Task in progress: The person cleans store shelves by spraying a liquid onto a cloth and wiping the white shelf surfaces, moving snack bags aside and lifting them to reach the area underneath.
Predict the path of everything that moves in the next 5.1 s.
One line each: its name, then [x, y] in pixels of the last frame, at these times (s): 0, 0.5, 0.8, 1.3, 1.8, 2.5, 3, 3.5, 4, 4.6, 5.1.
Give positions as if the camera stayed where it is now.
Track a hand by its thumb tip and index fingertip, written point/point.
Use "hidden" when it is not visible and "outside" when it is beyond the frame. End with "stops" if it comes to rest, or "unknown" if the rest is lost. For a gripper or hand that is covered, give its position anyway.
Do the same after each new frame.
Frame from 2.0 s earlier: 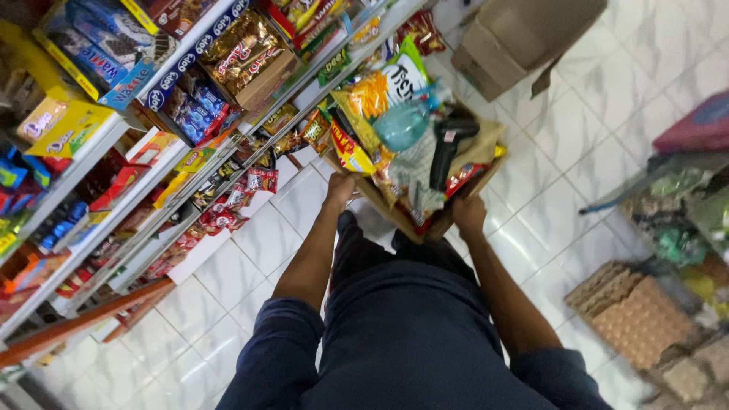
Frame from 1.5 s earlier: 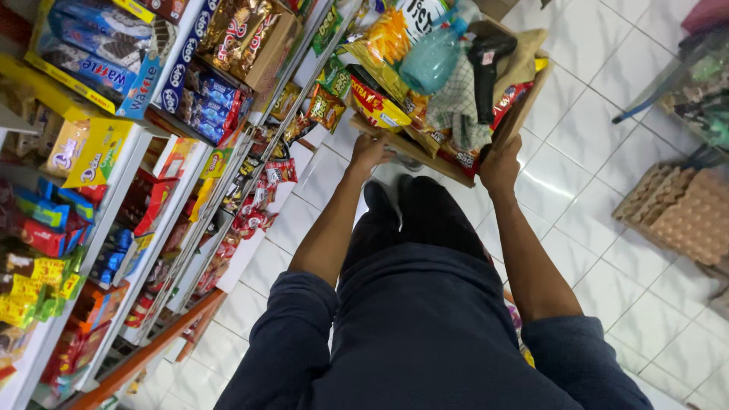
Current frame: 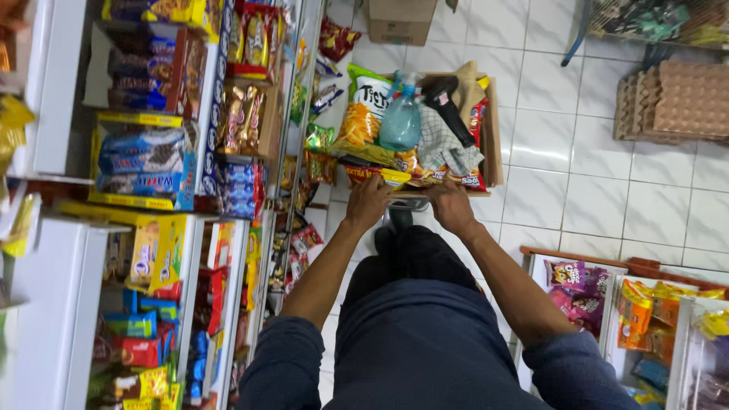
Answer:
open cardboard box of snacks: [421, 134] [420, 150] [413, 171] [410, 201] [396, 215] stops
tan cloth: [468, 89] [468, 89] [468, 89] [468, 89] [468, 89] [448, 149] [443, 160] [446, 159] [456, 163] [444, 165] [466, 170]
white and green checked cloth: [444, 143] [444, 143] [444, 143] [444, 143] [421, 206] [408, 221] [447, 222] [435, 219] [422, 216] [431, 222] [424, 215]
left hand: [393, 200]/[390, 193] [391, 210]/[390, 202] [385, 231]/[385, 227] [382, 261]/[384, 253] [430, 236]/[423, 209] [385, 225]/[392, 210] [435, 201]/[434, 190] [421, 211]/[428, 199] [398, 205]/[401, 192] [411, 207]/[416, 198] [408, 198]/[410, 182]
right hand: [431, 198]/[426, 195] [431, 210]/[427, 206] [427, 234]/[424, 230] [423, 263]/[418, 258] [442, 196]/[455, 182] [446, 164]/[449, 151] [447, 177]/[454, 156] [449, 182]/[452, 160] [460, 173]/[474, 150] [451, 192]/[448, 173] [429, 209]/[427, 175]

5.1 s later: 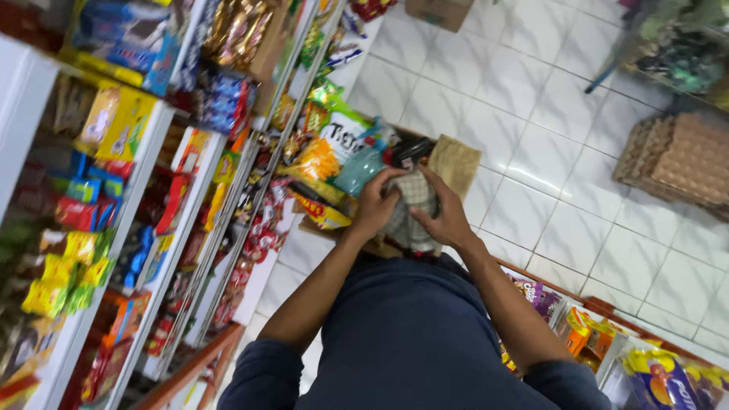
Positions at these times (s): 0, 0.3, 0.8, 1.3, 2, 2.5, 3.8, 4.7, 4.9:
white and green checked cloth: [410, 211] [406, 205] [404, 211] [424, 201] [436, 171] [429, 153] [348, 265] [382, 193] [377, 193]
green and white TicTic snack bag: [328, 148] [328, 148] [346, 150] [359, 161] [415, 153] [408, 145] [281, 228] [379, 184] [391, 192]
left hand: [398, 188]/[406, 173] [360, 168]/[355, 154] [350, 173]/[332, 153] [351, 188]/[331, 158] [405, 198]/[400, 180] [403, 202]/[397, 179] [292, 286]/[277, 251] [379, 249]/[371, 238] [368, 242]/[359, 233]
right hand: [415, 205]/[424, 170] [406, 194]/[413, 166] [404, 194]/[415, 178] [430, 194]/[449, 174] [418, 198]/[429, 168] [411, 181]/[416, 151] [357, 273]/[335, 255] [378, 218]/[383, 200] [383, 216]/[381, 200]

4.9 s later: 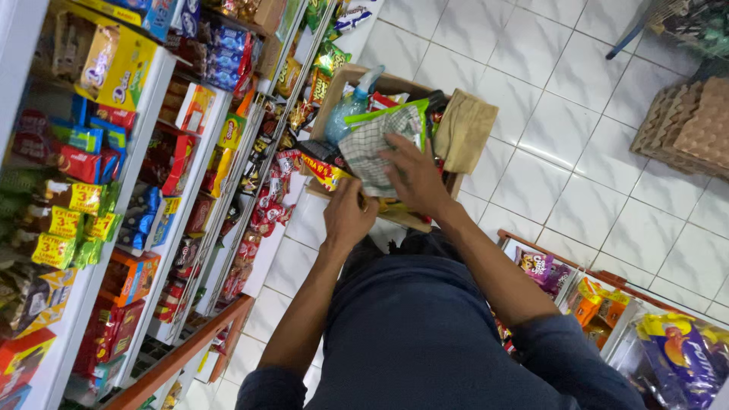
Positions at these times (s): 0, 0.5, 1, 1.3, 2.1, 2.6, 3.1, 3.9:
blue spray bottle: [347, 114] [347, 114] [347, 114] [347, 114] [347, 114] [356, 108] [368, 115] [279, 217]
tan cloth: [466, 131] [469, 122] [443, 113] [358, 130] [342, 117] [360, 127] [402, 129] [303, 141]
white and green checked cloth: [382, 146] [398, 133] [374, 169] stops
green and white TicTic snack bag: [396, 142] [404, 123] stops
left hand: [373, 198]/[363, 189] [433, 166]/[427, 164] [425, 144]/[416, 122] [358, 134]/[358, 126] [343, 112]/[365, 113] [363, 126]/[357, 95] [379, 95]/[369, 84] [268, 173]/[267, 175]
right hand: [389, 169]/[386, 152] [476, 132]/[485, 130] [458, 128]/[467, 121] [376, 136]/[377, 134] [359, 117]/[370, 89] [364, 123]/[375, 111] [403, 128]/[419, 115] [309, 133]/[304, 123]

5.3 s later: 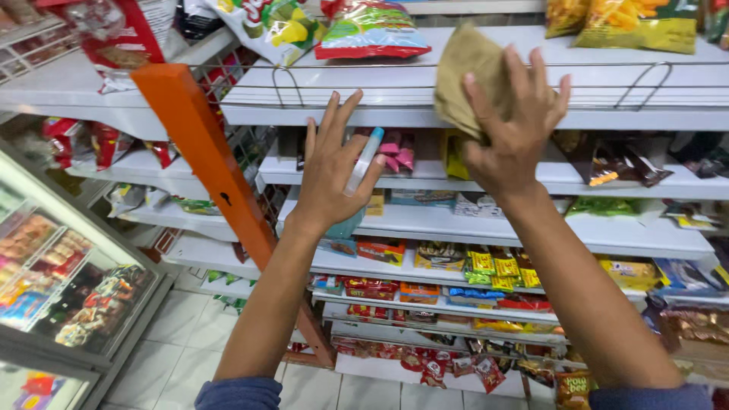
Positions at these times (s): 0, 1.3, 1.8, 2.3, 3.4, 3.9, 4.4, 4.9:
blue spray bottle: [347, 211] [238, 161] [221, 179] [214, 191] [222, 177] [256, 186] [265, 176] [260, 187]
tan cloth: [476, 82] [270, 85] [291, 100] [256, 95] [327, 118] [324, 110] [300, 92] [346, 106]
left hand: [382, 161]/[370, 151] [222, 128]/[228, 108] [240, 140]/[232, 132] [236, 148]/[228, 126] [235, 146]/[231, 130] [275, 154]/[268, 144] [274, 155]/[270, 124] [273, 157]/[271, 144]
right hand: [477, 118]/[470, 79] [260, 116]/[229, 83] [294, 128]/[253, 109] [247, 117]/[218, 86] [320, 129]/[316, 106] [314, 128]/[293, 106] [296, 118]/[269, 85] [319, 141]/[320, 105]

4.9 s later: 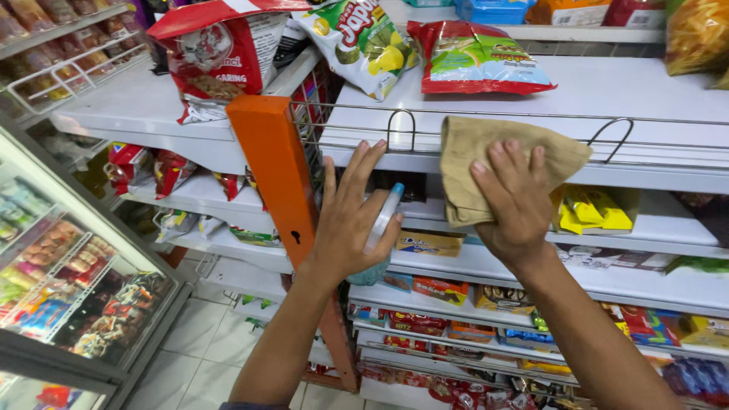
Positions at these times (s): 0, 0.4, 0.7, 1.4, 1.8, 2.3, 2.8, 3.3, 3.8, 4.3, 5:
blue spray bottle: [374, 248] [346, 260] [353, 267] [481, 280] [634, 309] outside outside outside outside [684, 289] [426, 227]
tan cloth: [507, 165] [446, 174] [398, 171] [536, 183] [709, 212] outside outside outside outside outside [477, 131]
left hand: [397, 216]/[392, 200] [358, 234]/[361, 219] [364, 241]/[368, 228] [504, 253]/[500, 233] [672, 288]/[667, 266] outside outside outside outside [721, 277]/[720, 244] [443, 220]/[435, 181]
right hand: [455, 200]/[476, 164] [430, 197]/[400, 176] [385, 206]/[357, 173] [517, 221]/[491, 188] [686, 250]/[663, 211] outside outside outside outside outside [460, 164]/[438, 122]

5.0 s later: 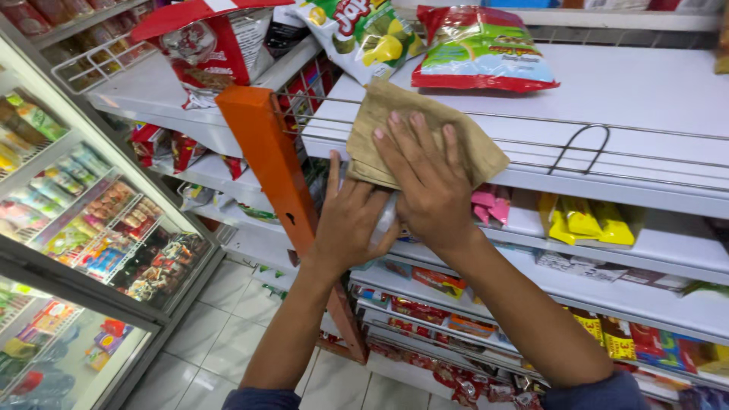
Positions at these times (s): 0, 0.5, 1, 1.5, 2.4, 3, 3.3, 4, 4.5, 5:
blue spray bottle: [382, 228] [356, 256] [425, 252] [448, 257] [342, 237] [355, 229] [400, 252] [487, 267] [585, 286] [681, 306]
tan cloth: [421, 139] [421, 163] [571, 180] [619, 188] [431, 161] [451, 160] [481, 171] [682, 194] outside outside
left hand: [398, 221]/[393, 184] [387, 223]/[390, 191] [449, 230]/[441, 212] [471, 235]/[465, 213] [360, 210]/[351, 195] [366, 204]/[359, 187] [418, 224]/[409, 203] [511, 252]/[514, 229] [608, 273]/[609, 250] [705, 299]/[709, 271]
right hand: [408, 169]/[381, 130] [409, 196]/[378, 162] [549, 201]/[515, 175] [591, 222]/[569, 180] [415, 197]/[379, 170] [432, 186]/[399, 160] [461, 200]/[431, 173] [649, 223]/[629, 177] outside outside

